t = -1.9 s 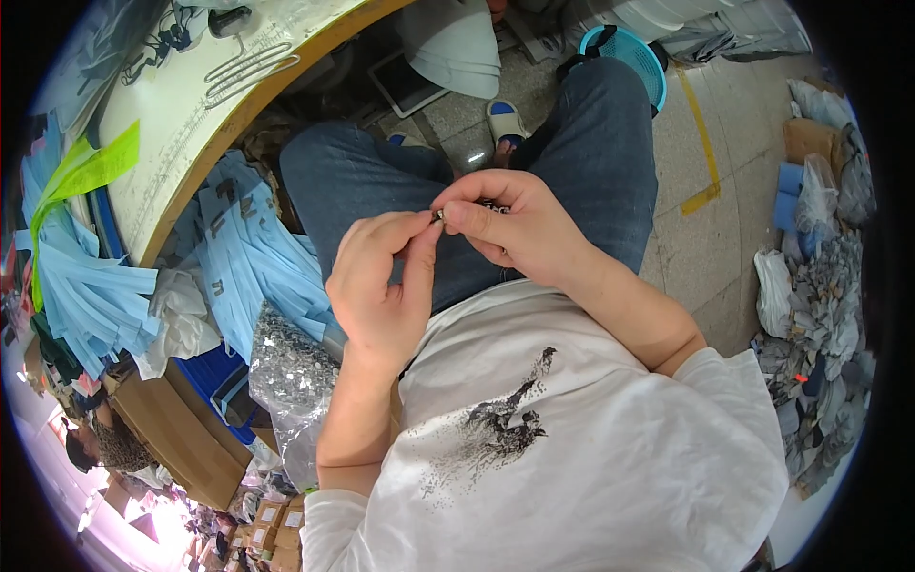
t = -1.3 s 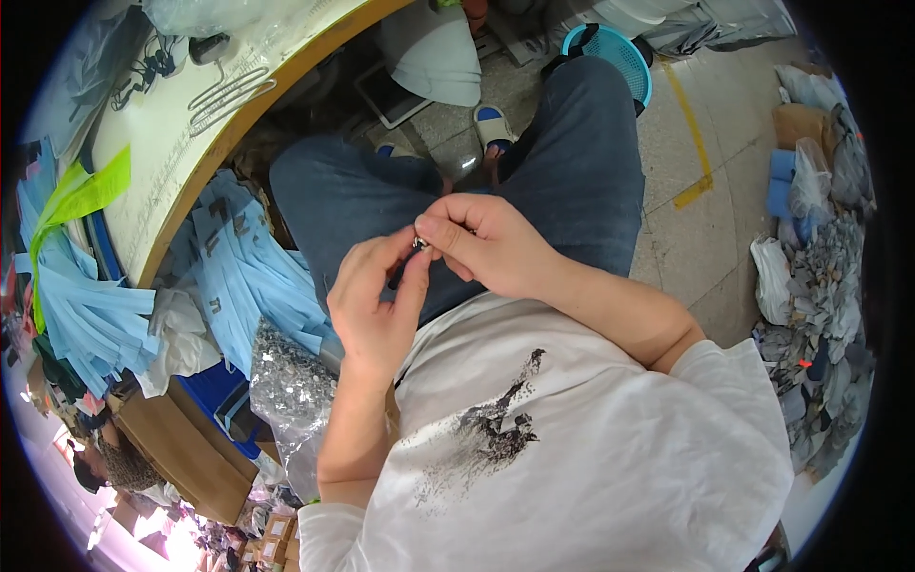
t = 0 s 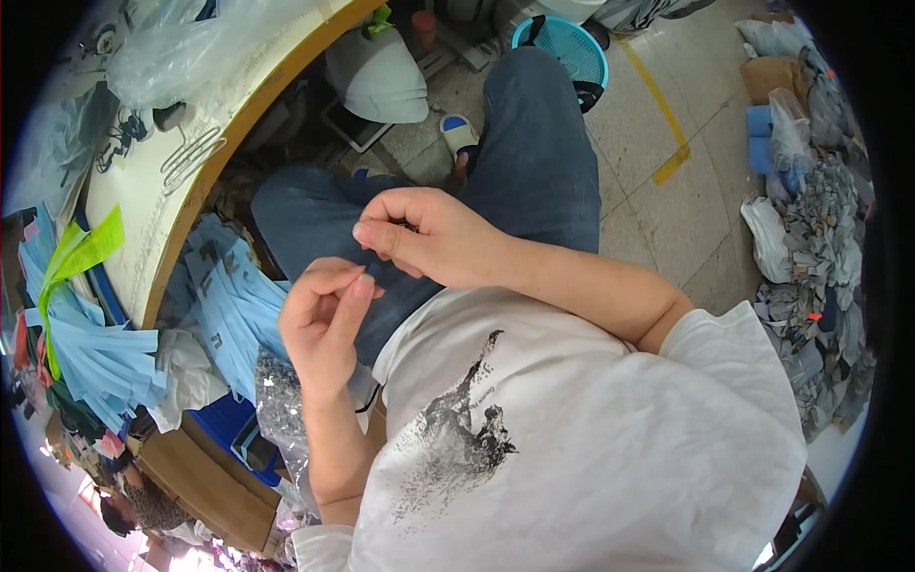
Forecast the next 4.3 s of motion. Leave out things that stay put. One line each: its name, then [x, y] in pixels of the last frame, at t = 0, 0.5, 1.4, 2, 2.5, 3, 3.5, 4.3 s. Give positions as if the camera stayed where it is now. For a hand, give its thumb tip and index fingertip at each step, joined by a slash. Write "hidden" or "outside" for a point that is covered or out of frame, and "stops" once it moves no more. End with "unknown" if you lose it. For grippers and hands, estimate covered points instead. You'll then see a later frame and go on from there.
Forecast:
handful of small metal cord ends: hidden [415, 226] [412, 216] hidden hidden hidden [433, 207] [431, 225]
short navy ribbon: [369, 266] [365, 255] [364, 237] [365, 230] [363, 239] [373, 254] [378, 244] hidden
small metal cord end: hidden hidden hidden [353, 255] [355, 262] [364, 270] hidden hidden
left hand: [364, 286]/[356, 267] [355, 268]/[356, 253] [352, 256]/[353, 234] [351, 262]/[345, 239] [345, 277]/[346, 237] [376, 272]/[363, 250] [368, 258]/[359, 254] [137, 169]/[127, 160]
right hand: [362, 236]/[370, 250] [374, 243]/[379, 243] [375, 234]/[381, 227] [386, 193]/[378, 207] [377, 204]/[377, 218] [390, 207]/[389, 216] [391, 213]/[393, 219] [402, 202]/[396, 203]

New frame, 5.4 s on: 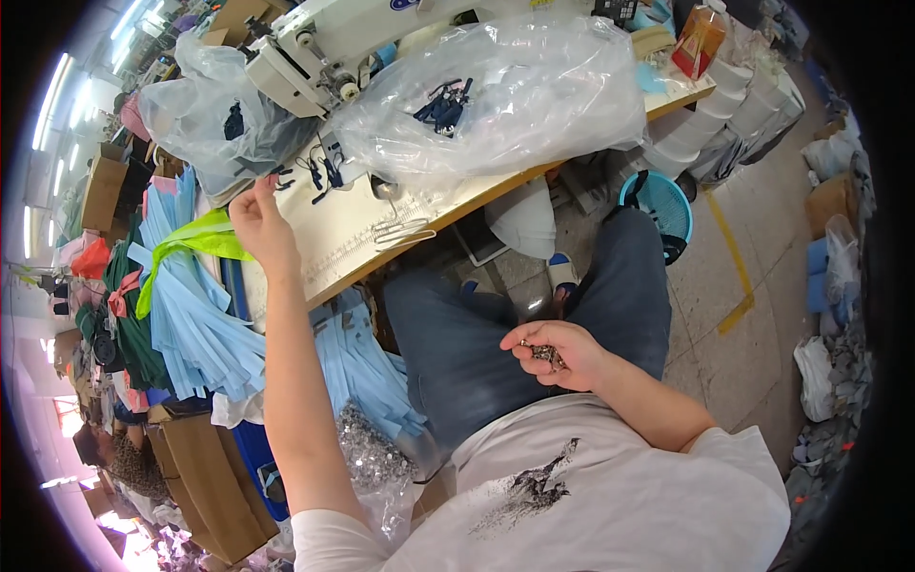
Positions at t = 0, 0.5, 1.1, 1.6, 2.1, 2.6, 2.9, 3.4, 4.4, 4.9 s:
handful of small metal cord ends: [545, 355] [548, 355] [574, 357] [566, 359] [553, 335] stops
short navy ribbon: hidden hidden [463, 322] [511, 351] [516, 348] [517, 350] [517, 348] [510, 354] [518, 341] [514, 344]
small metal cord end: hidden hidden [537, 331] [530, 335] [530, 340] [524, 351] [522, 346] [518, 346] hidden hidden
left hand: [263, 180]/[263, 188] [265, 177]/[269, 188] [459, 327]/[454, 300] [503, 354]/[504, 348] [506, 353]/[506, 349] stops
right hand: [527, 341]/[513, 345] [526, 333]/[512, 345] [544, 326]/[525, 331] [542, 328]/[527, 332] [538, 341]/[523, 332] [526, 363]/[519, 344] [525, 361]/[517, 343] [534, 346]/[519, 342] [536, 335]/[525, 336] [526, 344]/[522, 341]

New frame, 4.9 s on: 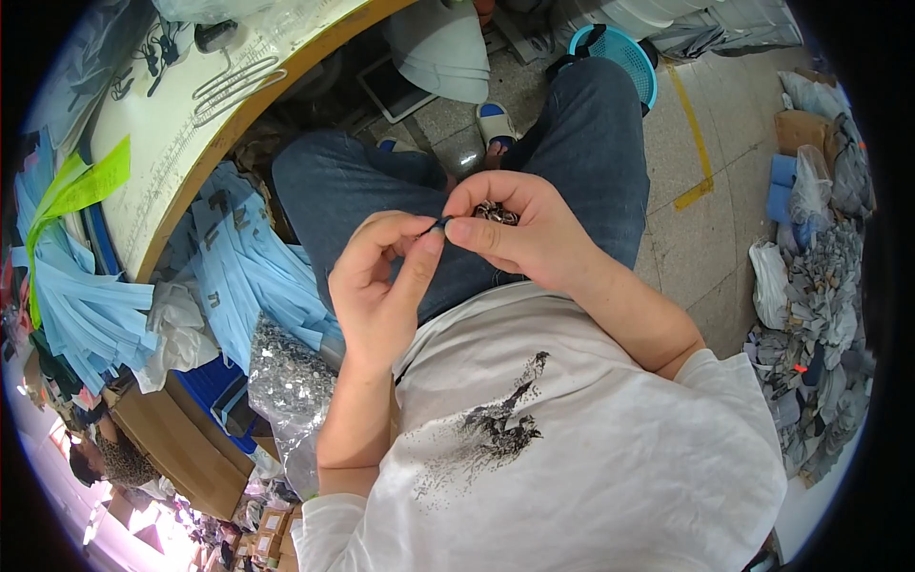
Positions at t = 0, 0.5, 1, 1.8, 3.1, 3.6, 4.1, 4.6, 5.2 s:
handful of small metal cord ends: [495, 213] [511, 199] [524, 239] [516, 239] [514, 240] [526, 239] [509, 206] stops
short navy ribbon: [437, 225] [445, 211] [457, 203] [440, 212] hidden hidden hidden hidden hidden
short navy ribbon: hidden hidden hidden hidden [146, 82] [379, 204] [443, 219] [437, 216] [435, 222]
small metal cord end: hidden [431, 222] [446, 235] [422, 246] hidden hidden hidden hidden hidden
small metal cord end: hidden hidden hidden hidden [471, 216] [461, 202] [462, 215] [451, 214] [449, 209]
left hand: [437, 243]/[427, 224] [432, 238]/[423, 211] [438, 248]/[438, 220] [408, 253]/[416, 232] [148, 97]/[143, 93] [367, 219]/[368, 197] [431, 237]/[428, 214] [426, 233]/[424, 220] [433, 235]/[428, 221]
right hand: [456, 226]/[449, 219] [473, 202]/[464, 201] [488, 173]/[471, 178] [477, 174]/[465, 181] [483, 204]/[464, 211] [479, 186]/[447, 194] [483, 209]/[467, 210] [467, 222]/[456, 205] [463, 215]/[454, 203]

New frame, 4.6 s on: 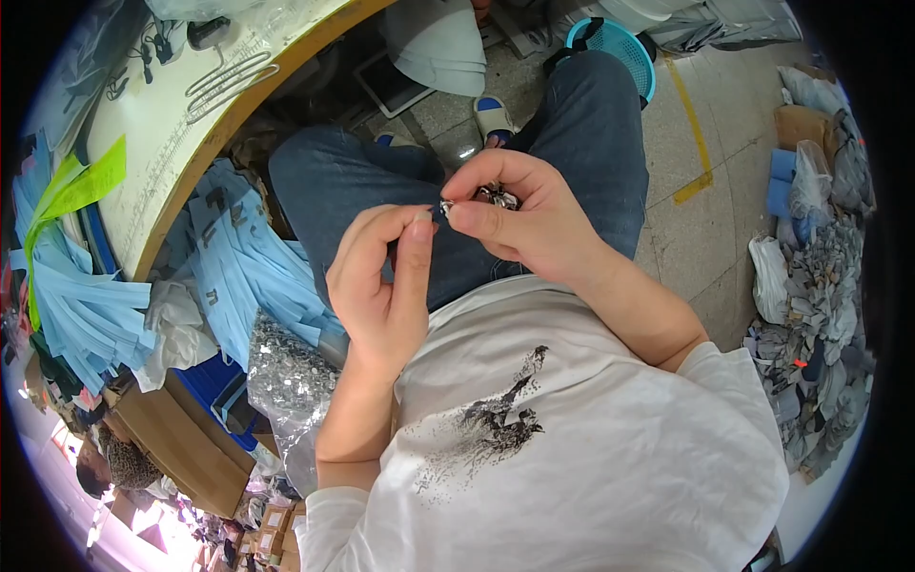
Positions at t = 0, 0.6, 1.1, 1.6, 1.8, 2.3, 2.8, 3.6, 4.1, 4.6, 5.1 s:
short navy ribbon: [432, 210] [430, 216] [429, 214] [428, 236] [426, 236] [426, 230] [429, 227] [439, 216] [440, 222] [436, 222] [438, 211]
small metal cord end: [446, 207] [444, 203] [441, 212] [442, 217] [440, 213] [433, 212] [430, 222] hidden hidden hidden hidden
left hand: [421, 227]/[419, 214] [428, 229]/[423, 215] [428, 231]/[418, 212] [435, 234]/[430, 213] [434, 233]/[426, 212] [433, 227]/[424, 215] [434, 230]/[421, 219] [440, 234]/[431, 214] [447, 240]/[432, 211] [444, 241]/[432, 216] [429, 229]/[424, 208]
right hand: [462, 215]/[451, 198] [458, 208]/[449, 196] [456, 216]/[443, 200] [457, 206]/[443, 207] [455, 207]/[444, 210] [449, 207]/[439, 196] [460, 179]/[453, 186] [456, 199]/[453, 205] [455, 220]/[458, 211] stops

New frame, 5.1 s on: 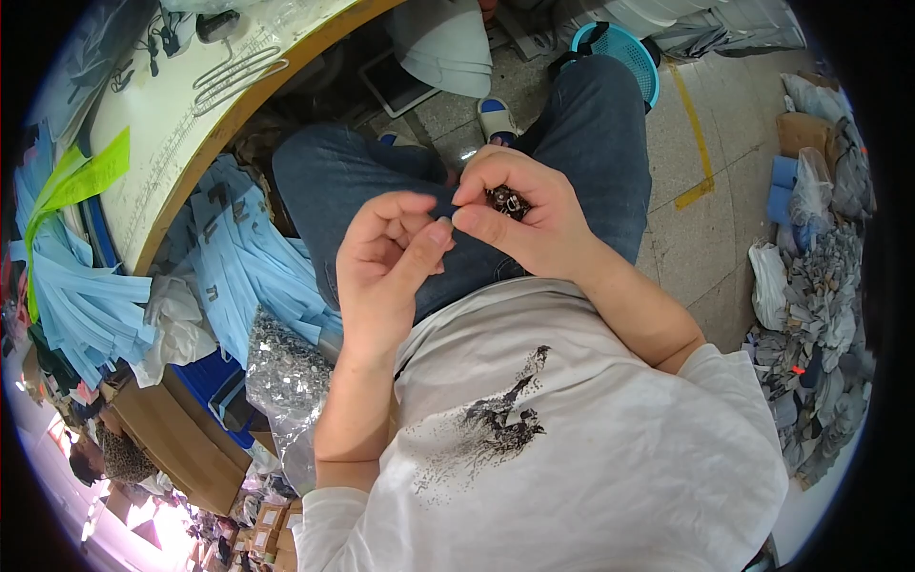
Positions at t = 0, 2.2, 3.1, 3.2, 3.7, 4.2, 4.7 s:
handful of small metal cord ends: [508, 202] [557, 35] [511, 244] [514, 246] [536, 247] [531, 243] [507, 199]
short navy ribbon: hidden hidden [118, 72] [112, 74] [224, 250] [392, 208] [439, 212]
left hand: [435, 228]/[430, 207] [224, 132]/[224, 109] [140, 62]/[143, 64] [128, 72]/[130, 72] [162, 274]/[150, 237] [391, 221]/[395, 200] [438, 230]/[425, 215]
right hand: [461, 220]/[466, 202] outside [458, 206]/[437, 215] [462, 207]/[439, 215] [483, 202]/[460, 207] [487, 197]/[458, 198] [472, 201]/[457, 203]

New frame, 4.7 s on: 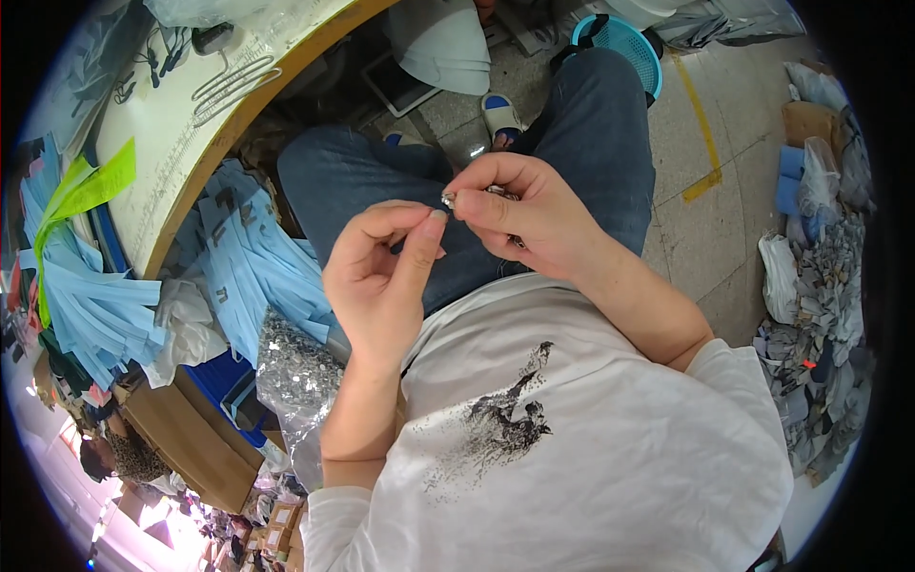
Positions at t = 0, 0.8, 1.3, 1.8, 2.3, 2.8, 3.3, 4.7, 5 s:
short navy ribbon: [436, 210] [433, 208] [428, 209] [421, 227] [437, 220] [445, 215] [447, 204] [432, 193] [444, 196]
small metal cord end: [449, 200] [440, 202] [434, 199] [441, 195] [448, 206] [441, 222] hidden hidden [437, 205]
left hand: [436, 228]/[423, 214] [422, 219]/[416, 212] [424, 216]/[418, 215] [442, 217]/[424, 196] [455, 224]/[435, 203] [445, 227]/[429, 213] [436, 233]/[430, 203] [411, 212]/[412, 192] [436, 215]/[429, 190]
right hand: [468, 198]/[454, 201] [459, 201]/[449, 206] [448, 206]/[440, 205] [459, 196]/[445, 194] [458, 194]/[446, 202] [464, 173]/[455, 185] [465, 178]/[453, 189] [455, 203]/[441, 196] [465, 186]/[454, 191]

